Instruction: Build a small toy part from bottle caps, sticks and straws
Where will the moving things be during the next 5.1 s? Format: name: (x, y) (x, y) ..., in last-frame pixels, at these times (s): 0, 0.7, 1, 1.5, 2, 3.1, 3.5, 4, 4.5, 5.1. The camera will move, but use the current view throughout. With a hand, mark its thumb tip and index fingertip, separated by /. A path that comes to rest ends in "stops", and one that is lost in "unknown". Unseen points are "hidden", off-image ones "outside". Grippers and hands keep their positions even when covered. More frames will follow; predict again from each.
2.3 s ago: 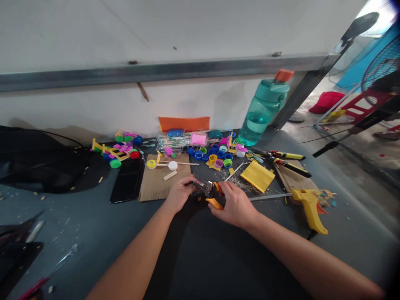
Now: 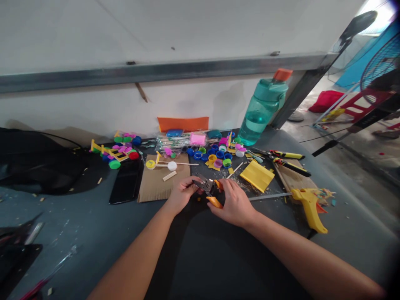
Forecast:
orange-handled cutting pliers: (212, 192) (211, 192) (211, 191) (222, 181) (205, 195) (208, 196) (234, 184) (225, 202) (261, 268) hidden
short wooden stick piece: (196, 184) (191, 184) (190, 185) (170, 159) (168, 178) (170, 179) (170, 179) (170, 179) (170, 179) (170, 175)
left hand: (202, 184)/(202, 187) (203, 186)/(202, 188) (202, 185)/(202, 187) (172, 161)/(173, 154) (163, 180)/(163, 183) (154, 176)/(151, 182) (212, 193)/(214, 193) (201, 182)/(201, 185) (199, 185)/(204, 180) (173, 180)/(169, 184)
right hand: (212, 202)/(215, 186) (212, 204)/(217, 194) (214, 200)/(218, 196) (216, 192)/(222, 181) (215, 193)/(221, 182) (214, 193)/(220, 181) (226, 183)/(232, 172) (209, 207)/(212, 189) (216, 190)/(223, 183) (221, 188)/(229, 180)

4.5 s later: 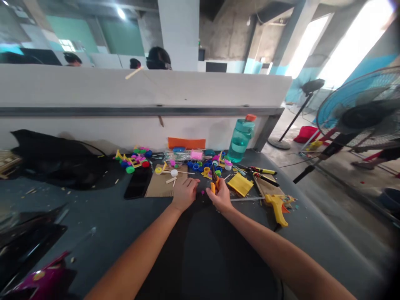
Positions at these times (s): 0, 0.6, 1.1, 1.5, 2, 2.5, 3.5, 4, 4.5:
orange-handled cutting pliers: (214, 183) (219, 181) (236, 178) (230, 177) (222, 183) (207, 185) (206, 197) stops
long thin wooden stick: (228, 178) (224, 180) (221, 183) (218, 177) (199, 169) (179, 163) (183, 165) (183, 164) (181, 163)
left hand: (196, 186)/(199, 183) (175, 183)/(172, 187) (210, 188)/(209, 188) (206, 186)/(205, 188) (194, 184)/(193, 186) (181, 179)/(181, 180) stops
right hand: (207, 189)/(213, 185) (211, 187)/(217, 183) (229, 175)/(234, 176) (221, 180)/(227, 176) (213, 190)/(216, 178) (206, 193)/(214, 179) (193, 195)/(193, 196) (178, 168)/(178, 168) (187, 164)/(185, 162)

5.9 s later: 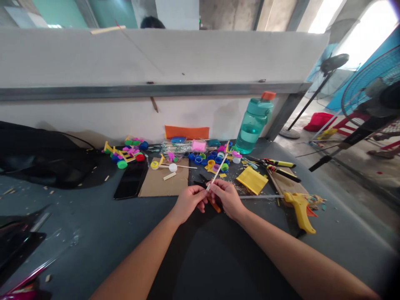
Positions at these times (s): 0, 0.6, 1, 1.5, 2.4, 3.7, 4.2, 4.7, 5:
orange-handled cutting pliers: (211, 197) (211, 197) (211, 197) (211, 197) (211, 197) (211, 197) (211, 197) (207, 189) (208, 190)
long thin wooden stick: (218, 171) (218, 171) (219, 172) (221, 174) (221, 173) (219, 175) (219, 175) (196, 159) (195, 159)
short wooden stick piece: (207, 188) (208, 192) (207, 189) (207, 191) (208, 189) (207, 193) (208, 189) (185, 175) (185, 175)
left hand: (210, 191)/(208, 198) (211, 194)/(211, 200) (210, 193)/(209, 198) (211, 194)/(211, 198) (211, 193)/(210, 199) (204, 190)/(210, 202) (207, 190)/(205, 200) (185, 178)/(184, 187) (184, 178)/(182, 187)
right hand: (210, 185)/(209, 189) (210, 185)/(210, 191) (209, 187)/(207, 187) (210, 185)/(209, 189) (208, 187)/(207, 190) (211, 184)/(215, 194) (209, 185)/(209, 190) (209, 202)/(217, 184) (215, 200)/(218, 185)

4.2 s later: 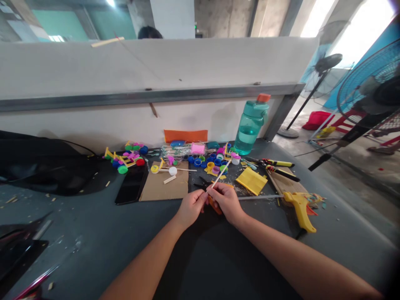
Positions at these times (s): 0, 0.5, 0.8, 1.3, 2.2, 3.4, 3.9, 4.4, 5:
orange-handled cutting pliers: (212, 199) (207, 191) (208, 192) (206, 188) (204, 191) stops
long thin wooden stick: (219, 177) (195, 162) (194, 162) (188, 160) (203, 168) (206, 173) stops
short wooden stick piece: (208, 191) (185, 178) (184, 178) (181, 177) (191, 184) hidden hidden hidden hidden
left hand: (207, 192)/(205, 203) (185, 181)/(185, 190) (184, 181)/(183, 190) (182, 180)/(181, 189) (190, 188)/(189, 194) stops
right hand: (209, 187)/(209, 192) (210, 204)/(217, 186) (215, 202)/(218, 187) (211, 185)/(204, 197) (204, 201)/(204, 200) stops

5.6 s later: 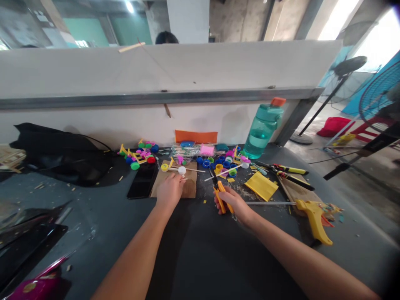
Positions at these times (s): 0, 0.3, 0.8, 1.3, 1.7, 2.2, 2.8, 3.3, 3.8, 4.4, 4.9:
left hand: (184, 181)/(183, 181) (189, 178)/(189, 178) (202, 181)/(202, 193) (203, 182)/(201, 193) (202, 182)/(201, 191) (203, 184)/(200, 191) (201, 184)/(194, 193) (202, 185)/(195, 195) (203, 186)/(195, 195) (203, 184)/(201, 193) (202, 186)/(199, 195)
right hand: (216, 193)/(217, 194) (215, 197)/(215, 195) (214, 202)/(215, 199) (214, 201)/(212, 197) (214, 201)/(212, 197) (214, 200)/(212, 197) (214, 203)/(212, 199) (215, 205)/(213, 202) (215, 206)/(214, 206) (214, 203)/(213, 200) (213, 203)/(212, 200)

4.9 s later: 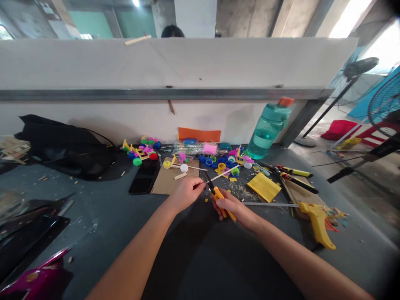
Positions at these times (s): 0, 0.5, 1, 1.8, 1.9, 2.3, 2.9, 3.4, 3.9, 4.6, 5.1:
long thin wooden stick: (223, 173) (222, 175) (210, 167) stops
left hand: (204, 184)/(201, 193) (204, 186)/(200, 195) (206, 185)/(200, 195) (206, 183)/(207, 187) (206, 184)/(208, 187) (205, 185)/(208, 188) (205, 187)/(208, 191) (205, 183)/(206, 186) (206, 186)/(206, 191) stops
right hand: (216, 202)/(214, 199) (216, 203)/(214, 201) (217, 209)/(218, 205) (213, 208)/(218, 191) (213, 208)/(218, 191) (213, 209)/(218, 191) (215, 211)/(218, 197) (216, 205)/(221, 197) (213, 209)/(219, 193) (218, 206)/(219, 196) (213, 208)/(218, 193)

